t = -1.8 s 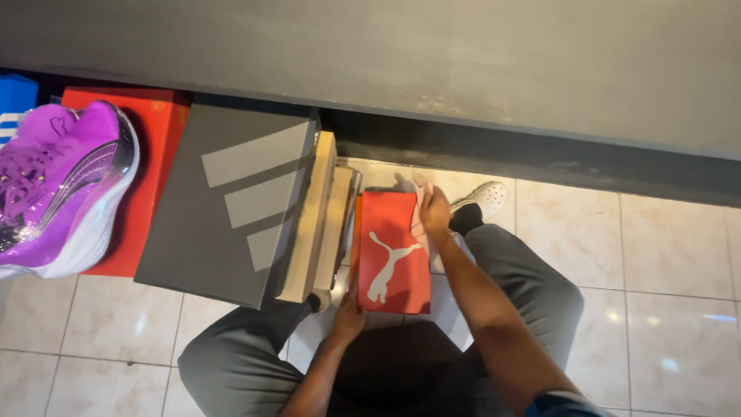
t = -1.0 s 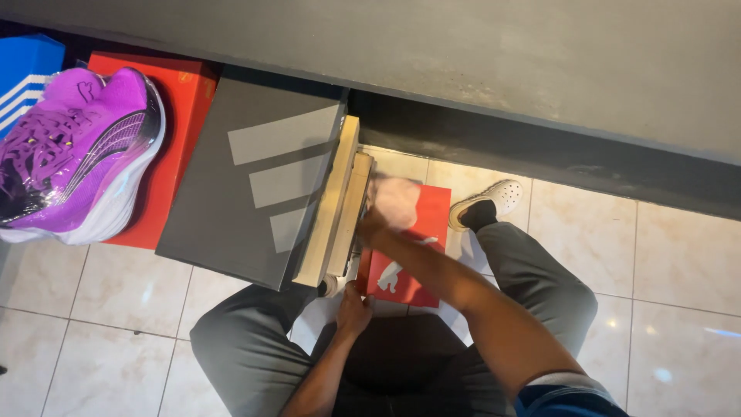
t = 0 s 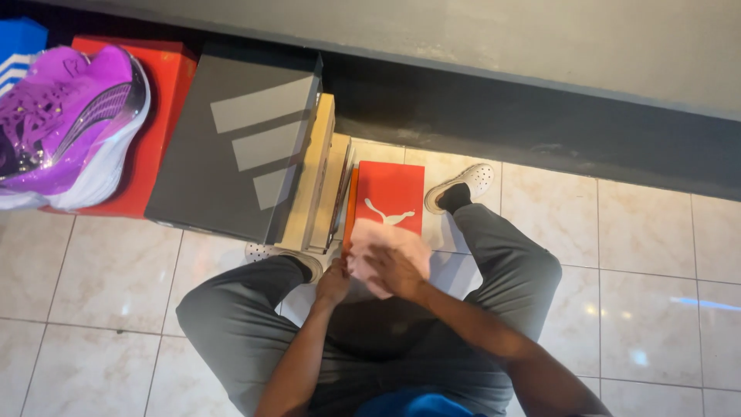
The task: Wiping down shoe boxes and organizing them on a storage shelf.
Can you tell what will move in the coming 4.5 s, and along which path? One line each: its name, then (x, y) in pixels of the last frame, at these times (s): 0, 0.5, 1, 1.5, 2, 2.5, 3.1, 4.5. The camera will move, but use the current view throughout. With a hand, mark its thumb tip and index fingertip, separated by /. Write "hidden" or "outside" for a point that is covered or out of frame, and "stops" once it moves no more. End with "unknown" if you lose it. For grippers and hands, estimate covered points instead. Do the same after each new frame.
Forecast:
red Puma shoe box: (389, 218) (388, 217) (379, 217) (386, 214) (379, 223) (375, 214) (371, 205) (371, 204)
pink cloth: (388, 253) (378, 210) (409, 174) (411, 246) (380, 263) (360, 202) (355, 169) (357, 160)
left hand: (345, 271)/(343, 268) (363, 268)/(361, 246) (354, 277)/(359, 249) (357, 273)/(362, 245) (357, 259)/(351, 228) (345, 258)/(343, 224) (337, 252)/(332, 222) (337, 255)/(330, 223)
right hand: (368, 279)/(363, 254) (364, 233)/(360, 204) (407, 168)/(420, 169) (408, 239)/(415, 251) (381, 266)/(381, 259) (355, 203)/(354, 201) (344, 168)/(351, 170) (351, 159)/(352, 158)

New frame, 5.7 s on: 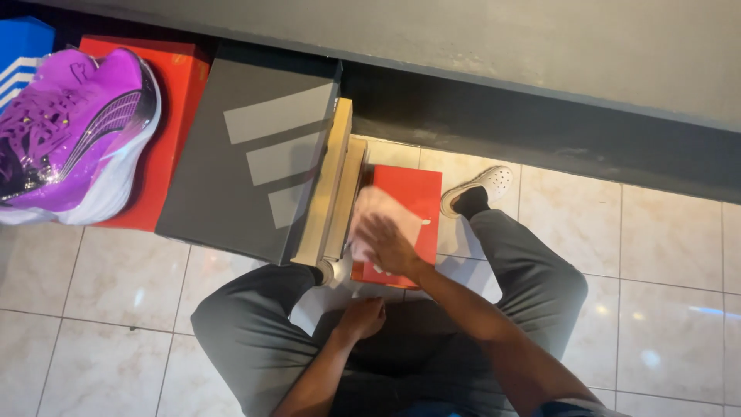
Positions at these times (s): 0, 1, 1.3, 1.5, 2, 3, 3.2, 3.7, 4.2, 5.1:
pink cloth: (382, 220) (399, 155) (442, 172) (436, 235) (436, 213) (363, 224) (358, 251) (395, 274) (398, 266) (451, 208)
left hand: (381, 310)/(378, 311) (377, 283)/(386, 255) (375, 285)/(385, 257) (379, 293)/(385, 262) (379, 292)/(384, 262) (379, 300)/(380, 282) (370, 317)/(369, 326) (372, 293)/(374, 273) (375, 300)/(374, 282) (380, 303)/(380, 286)
right hand: (365, 251)/(355, 229) (403, 156)/(417, 172) (439, 179)/(435, 181) (443, 222)/(435, 226) (435, 205)/(441, 208) (363, 258)/(346, 257) (343, 284)/(347, 277) (407, 300)/(407, 299) (414, 262)/(409, 246) (439, 207)/(440, 211)

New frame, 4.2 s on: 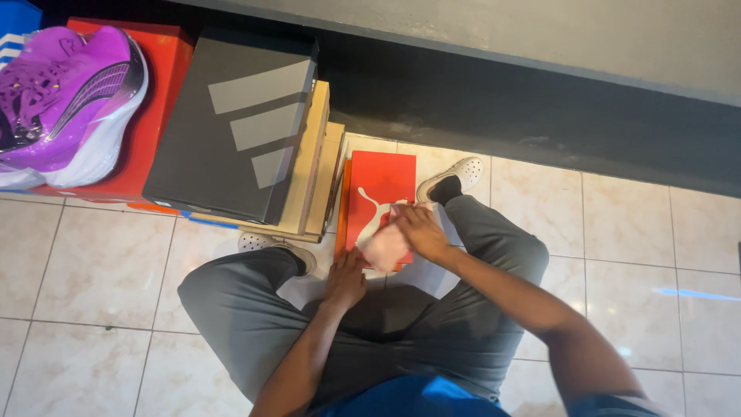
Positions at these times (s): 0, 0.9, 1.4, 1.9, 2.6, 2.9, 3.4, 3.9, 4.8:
pink cloth: (384, 243) (431, 187) (431, 224) (366, 199) (371, 136) (369, 217) (398, 221) (368, 183) (374, 179)
left hand: (364, 275)/(362, 260) (368, 278)/(368, 263) (373, 252)/(368, 231) (359, 245)/(346, 210) (352, 240)/(340, 206) (358, 244)/(347, 206) (384, 287)/(378, 273) (380, 285)/(375, 279) (380, 287)/(376, 282)
right hand: (399, 238)/(393, 223) (420, 187)/(421, 192) (420, 225)/(417, 229) (355, 209)/(361, 199) (362, 151)/(369, 141) (358, 231)/(360, 224) (406, 254)/(407, 244) (362, 201)/(354, 182) (373, 207)/(372, 185)

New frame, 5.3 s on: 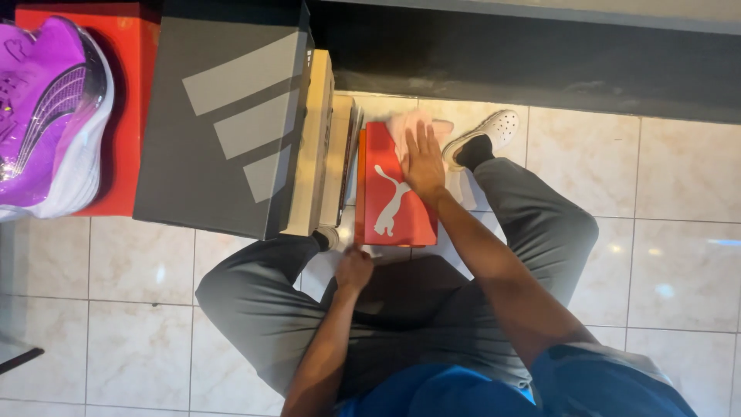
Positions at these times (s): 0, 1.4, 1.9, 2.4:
red Puma shoe box: (399, 185) (415, 207) (525, 187) outside
pink cloth: (416, 133) (453, 248) (549, 236) outside
left hand: (367, 251)/(360, 250) (377, 235)/(372, 216) unknown
right hand: (403, 159)/(405, 131) (471, 274)/(446, 260) (617, 257)/(608, 246) (740, 255)/(679, 194)

